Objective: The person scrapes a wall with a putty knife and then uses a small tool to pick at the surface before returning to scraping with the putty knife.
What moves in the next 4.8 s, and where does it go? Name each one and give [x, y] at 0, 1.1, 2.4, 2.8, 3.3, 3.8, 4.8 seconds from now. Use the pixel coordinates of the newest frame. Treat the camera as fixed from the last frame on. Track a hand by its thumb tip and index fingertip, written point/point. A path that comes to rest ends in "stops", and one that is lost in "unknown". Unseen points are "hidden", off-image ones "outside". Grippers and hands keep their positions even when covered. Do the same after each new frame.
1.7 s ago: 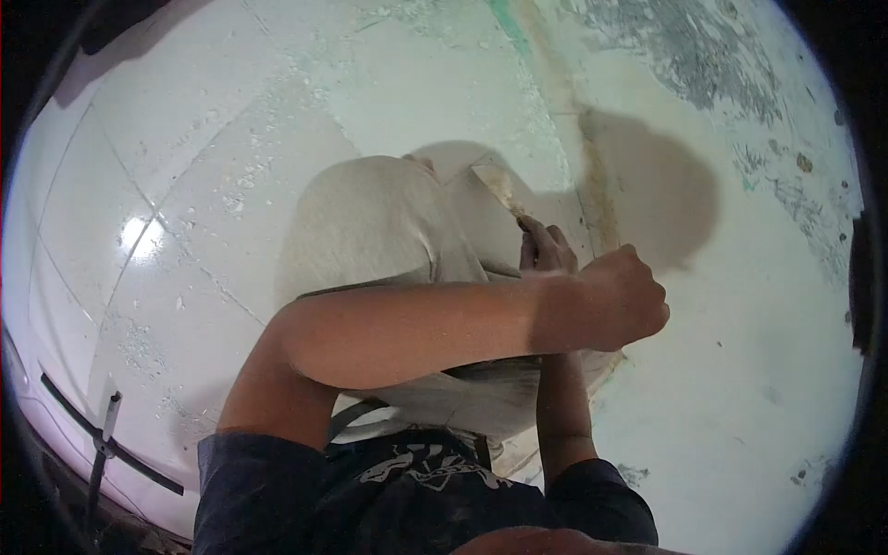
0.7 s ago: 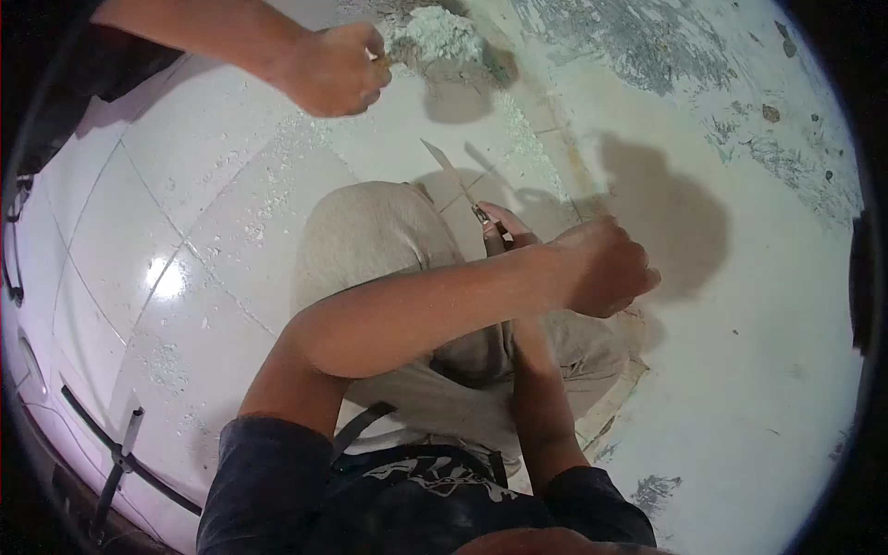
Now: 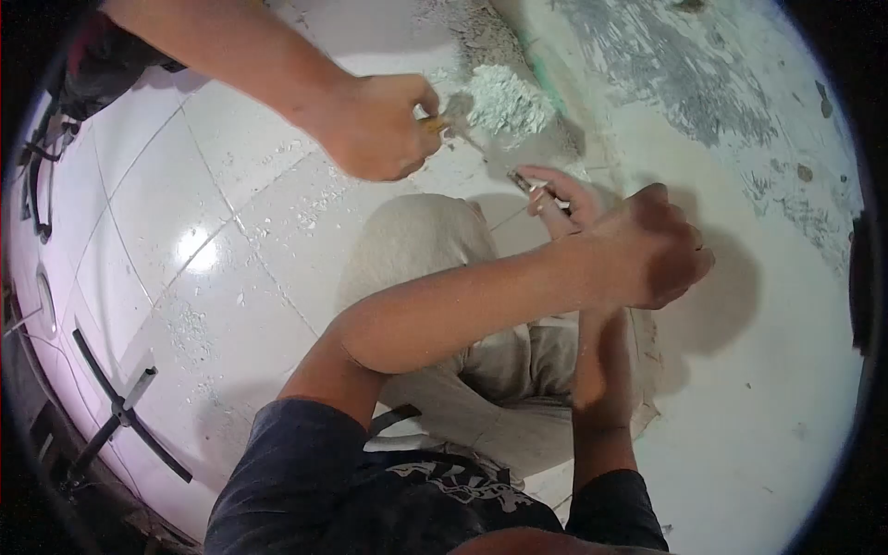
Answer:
putty knife with dark handle: [513, 178] [441, 155] [417, 145] [389, 157] [503, 178] [462, 109] [536, 156]
left hand: [678, 275]/[679, 264] [667, 327]/[665, 323] [649, 322]/[654, 308] [649, 332]/[657, 313] [648, 320]/[652, 306] [647, 270]/[650, 256] [624, 229]/[627, 205]
right hand: [529, 190]/[518, 171] [470, 179]/[454, 162] [449, 169]/[435, 151] [424, 171]/[405, 159] [531, 204]/[521, 187] [471, 130]/[472, 120] [540, 179]/[545, 154]

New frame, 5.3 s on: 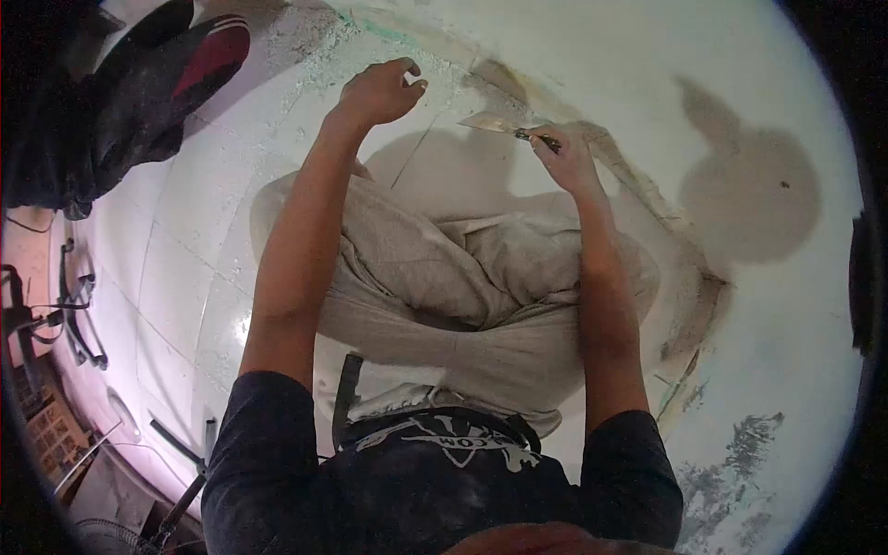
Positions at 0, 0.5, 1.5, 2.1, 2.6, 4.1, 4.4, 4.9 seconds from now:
putty knife with dark handle: [513, 130] [488, 146] [470, 147] [489, 131] [478, 151] [500, 155] stops
left hand: [424, 85]/[414, 72] [455, 168]/[452, 148] [443, 102]/[440, 94] [455, 129]/[457, 113] [458, 156]/[468, 144] [452, 153]/[445, 144] [481, 174]/[462, 164] [480, 195]/[474, 180]
right hand: [532, 141]/[529, 135] [501, 161]/[496, 142] [480, 166]/[478, 159] [501, 148]/[494, 134] [473, 161]/[471, 138] [501, 162]/[500, 146] [500, 167]/[498, 150] [496, 167]/[494, 149]

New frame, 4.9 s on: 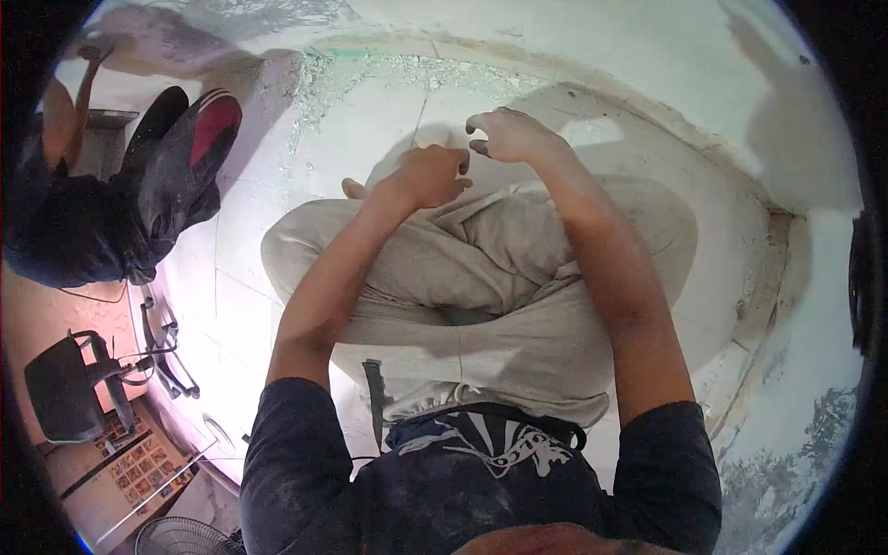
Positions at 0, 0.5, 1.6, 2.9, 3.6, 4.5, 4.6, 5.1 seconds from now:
putty knife with dark handle: [479, 135] [475, 136] [474, 137] [462, 120] [455, 116] [458, 131] [461, 132] [469, 132]
left hand: [465, 182]/[457, 168] [459, 165]/[455, 150] [441, 154]/[440, 136] [455, 130]/[457, 126] [433, 104]/[435, 92] [443, 121]/[444, 84] [446, 123]/[449, 86] [461, 133]/[472, 105]
right hand: [478, 147]/[474, 128] [479, 148]/[473, 130] [476, 151]/[472, 133] [470, 141]/[467, 121] [467, 137]/[463, 115] [462, 140]/[453, 115] [462, 139]/[454, 116] [471, 142]/[478, 130]

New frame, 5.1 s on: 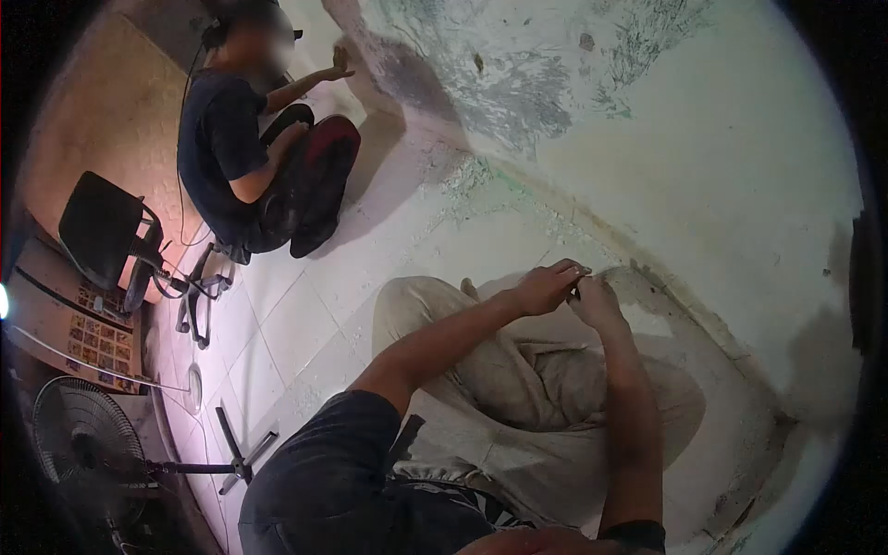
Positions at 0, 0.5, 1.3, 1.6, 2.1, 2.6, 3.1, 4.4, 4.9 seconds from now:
left hand: [570, 288]/[587, 271] [569, 285]/[580, 258] [566, 291]/[582, 272] [567, 291]/[586, 271] [573, 284]/[584, 263] [575, 281]/[580, 270] [575, 286]/[578, 278] [577, 293]/[577, 276] [564, 255]/[570, 245]

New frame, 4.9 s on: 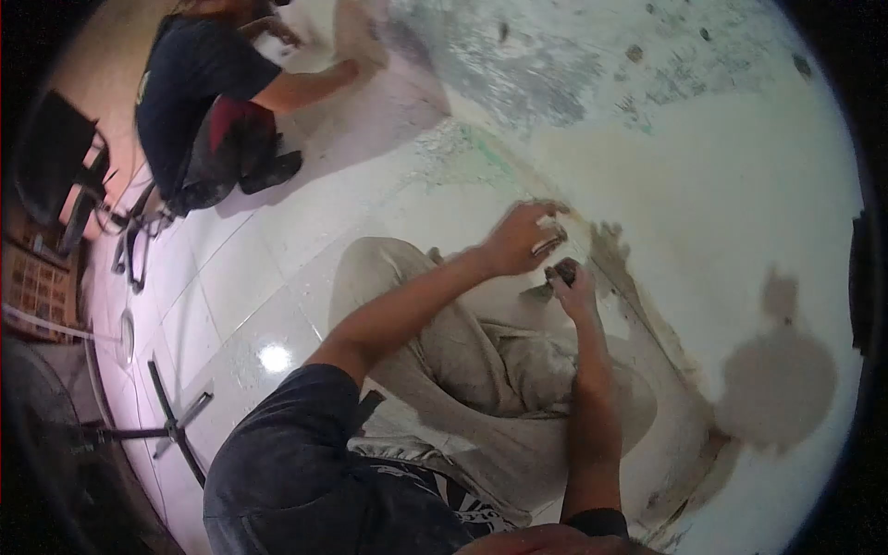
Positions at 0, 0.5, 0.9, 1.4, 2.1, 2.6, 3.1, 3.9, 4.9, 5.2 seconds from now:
putty knife with dark handle: [549, 283] [560, 274] [558, 276] [554, 278] [556, 276] [557, 275] [569, 270] [585, 158] [554, 100] [557, 96]
left hand: [554, 246]/[563, 238] [334, 457]/[261, 540] outside [477, 535]/outside [490, 461]/[490, 527] [458, 481]/[442, 533] [396, 410]/[317, 447] [574, 290]/[577, 280] [547, 296]/[553, 272] [548, 297]/[555, 273]
right hand: [550, 271]/[556, 274] [545, 270]/[560, 277] [544, 273]/[558, 279] [541, 278]/[552, 279] [539, 275]/[552, 277] [544, 271]/[554, 273] [560, 263]/[571, 255] [649, 148]/[614, 158] [560, 87]/[578, 110] [575, 82]/[578, 104]

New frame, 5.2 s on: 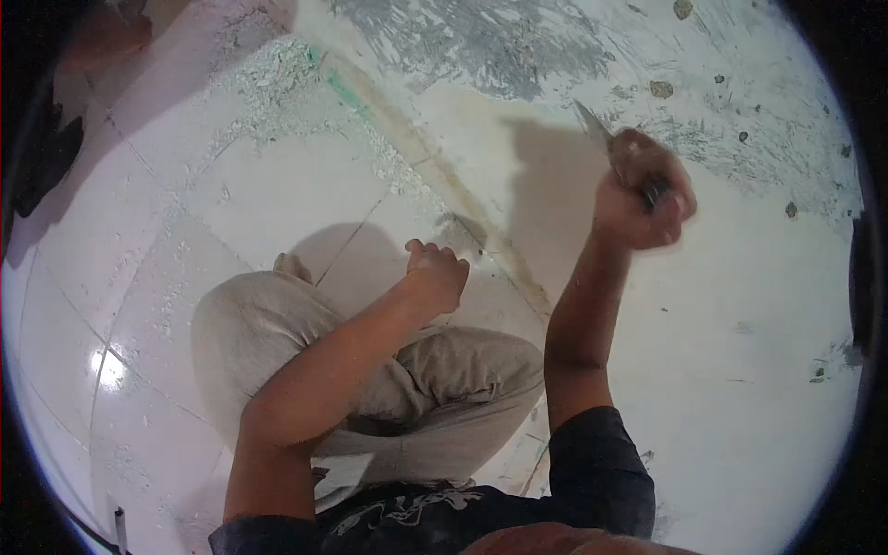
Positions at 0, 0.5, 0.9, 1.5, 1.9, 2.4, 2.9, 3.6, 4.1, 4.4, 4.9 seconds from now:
putty knife with dark handle: [616, 150] [609, 152] [583, 135] [569, 188] [469, 255] [457, 253] [462, 260] [461, 251] [464, 249] [451, 260] [458, 248]
left hand: [453, 304]/[451, 269] [451, 305]/[451, 272] [450, 302]/[448, 270] [451, 300]/[447, 268] [448, 283]/[440, 256] [466, 265]/[453, 249] [471, 263]/[478, 239] [469, 263]/[474, 247] [474, 257]/[485, 247] [465, 251]/[473, 239] [464, 245]/[467, 214]
right hand: [687, 198]/[628, 169] [685, 237]/[628, 193] [653, 168]/[606, 154] [618, 228]/[579, 213] [468, 247]/[462, 243] [468, 242]/[449, 251] [478, 247]/[457, 254] [471, 255]/[447, 247] [468, 248]/[451, 254] [465, 240]/[448, 248] [481, 232]/[466, 228]

